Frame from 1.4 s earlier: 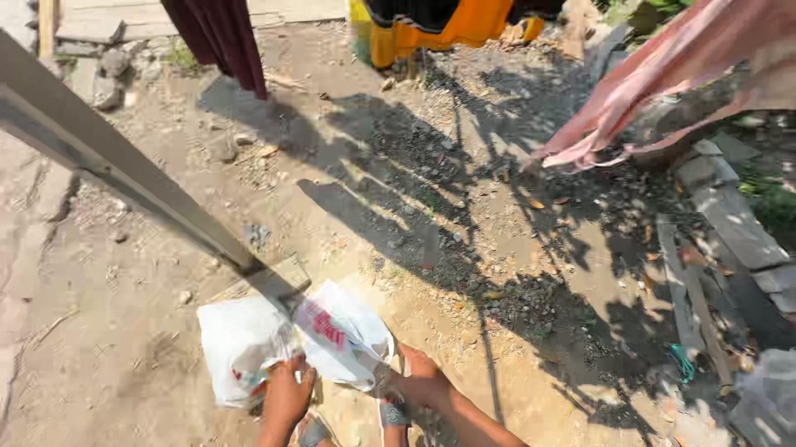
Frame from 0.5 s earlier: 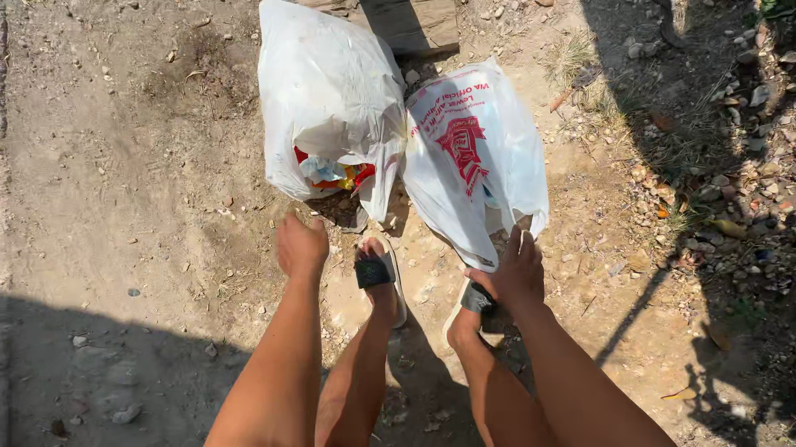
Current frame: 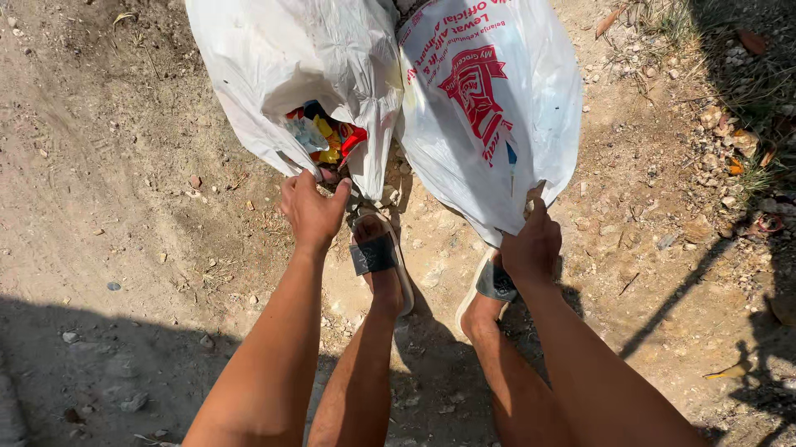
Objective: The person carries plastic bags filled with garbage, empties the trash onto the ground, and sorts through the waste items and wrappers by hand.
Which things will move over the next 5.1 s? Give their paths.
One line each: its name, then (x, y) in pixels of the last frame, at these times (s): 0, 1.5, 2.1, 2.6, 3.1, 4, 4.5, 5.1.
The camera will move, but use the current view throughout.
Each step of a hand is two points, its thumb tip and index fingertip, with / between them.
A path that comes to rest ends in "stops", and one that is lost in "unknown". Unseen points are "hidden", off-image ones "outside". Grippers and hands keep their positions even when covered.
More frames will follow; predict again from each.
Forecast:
white plastic bag with red Alfamart print: (491, 106) hidden hidden outside outside outside hidden hidden

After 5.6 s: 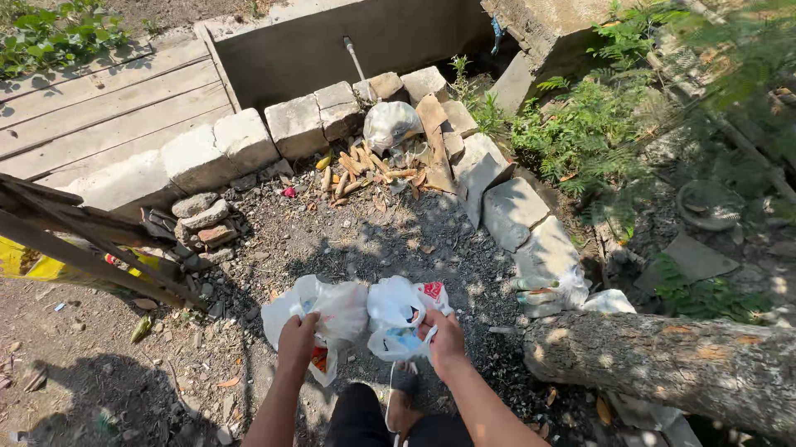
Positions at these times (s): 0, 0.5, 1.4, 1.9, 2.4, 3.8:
plain white plastic garbage bag: (318, 317) (321, 252) (321, 226) (320, 247) (282, 220) (285, 214)
white plastic bag with red Alfamart print: (404, 314) (385, 208) (368, 178) (371, 196) (374, 198) (367, 239)
left hand: (314, 317)/(312, 333) (314, 240)/(311, 256) (312, 203)/(306, 209) (321, 224)/(307, 230) (293, 195)/(286, 198) (346, 216)/(338, 226)
right hand: (431, 314)/(428, 314) (399, 217)/(400, 218) (378, 178)/(376, 174) (373, 174)/(372, 173) (362, 169)/(357, 170) (397, 211)/(397, 221)

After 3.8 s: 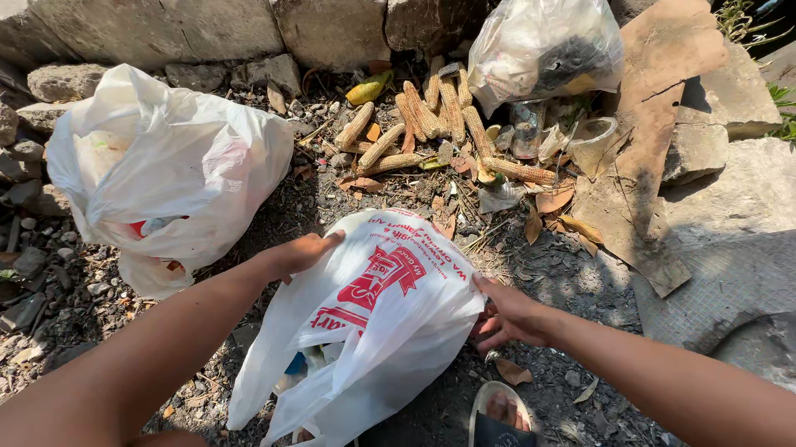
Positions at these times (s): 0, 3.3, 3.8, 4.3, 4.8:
white plastic bag with red Alfamart print: (367, 317) outside (455, 107) (257, 229) (308, 301)
right hand: (474, 279)/(464, 298) outside outside (553, 151)/(549, 150) (548, 187)/(548, 181)

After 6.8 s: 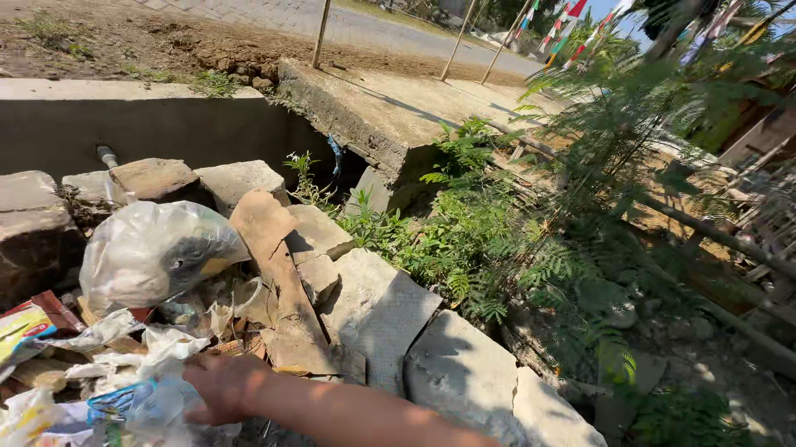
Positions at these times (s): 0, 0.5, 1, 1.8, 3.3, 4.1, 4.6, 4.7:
clear plastic tray: (168, 410) (145, 415) (149, 427) (224, 326) (191, 314) (109, 323) (216, 307) (216, 307)
right hand: (190, 421)/(194, 380) (176, 445)/(177, 396) (169, 439)/(179, 383) (234, 319)/(229, 310) (218, 296)/(235, 279) (107, 346)/(113, 334) (182, 349)/(195, 324) (156, 362)/(170, 331)

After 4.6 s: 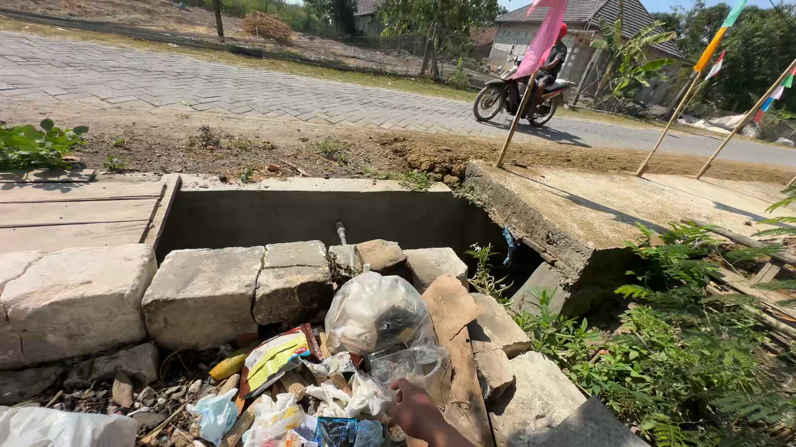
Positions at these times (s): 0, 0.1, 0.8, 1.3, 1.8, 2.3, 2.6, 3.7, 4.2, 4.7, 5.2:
crumpled white tissue: hidden hidden hidden (319, 403) (319, 403) (325, 393) (332, 372) stops
right hand: (386, 408)/(395, 389) (371, 412)/(380, 389) (335, 419)/(340, 397) outside/(305, 442) outside (321, 408)/(328, 389) (346, 406)/(355, 386) (342, 397)/(352, 386) outside outside outside

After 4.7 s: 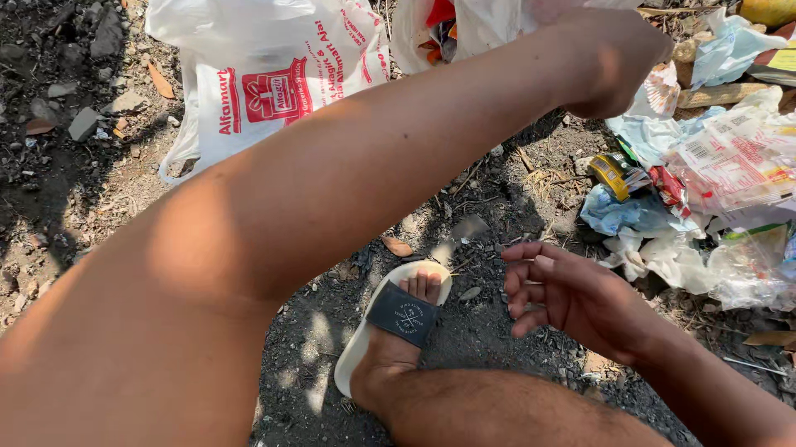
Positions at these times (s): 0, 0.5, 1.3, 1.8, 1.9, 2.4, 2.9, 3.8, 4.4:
clear wrapper with red and yellow print: (740, 159) (740, 159) (740, 159) (793, 151) outside outside outside stops
left hand: (592, 92)/(630, 65) (646, 110)/(675, 92) outside (758, 187)/outside (765, 166)/outside (768, 38)/outside (669, 90)/(687, 64) (678, 208)/(733, 176) (680, 194)/(712, 174)
right hand: (539, 259)/(506, 256) (504, 279)/(440, 290) outside outside outside outside outside (732, 293)/(766, 251) outside

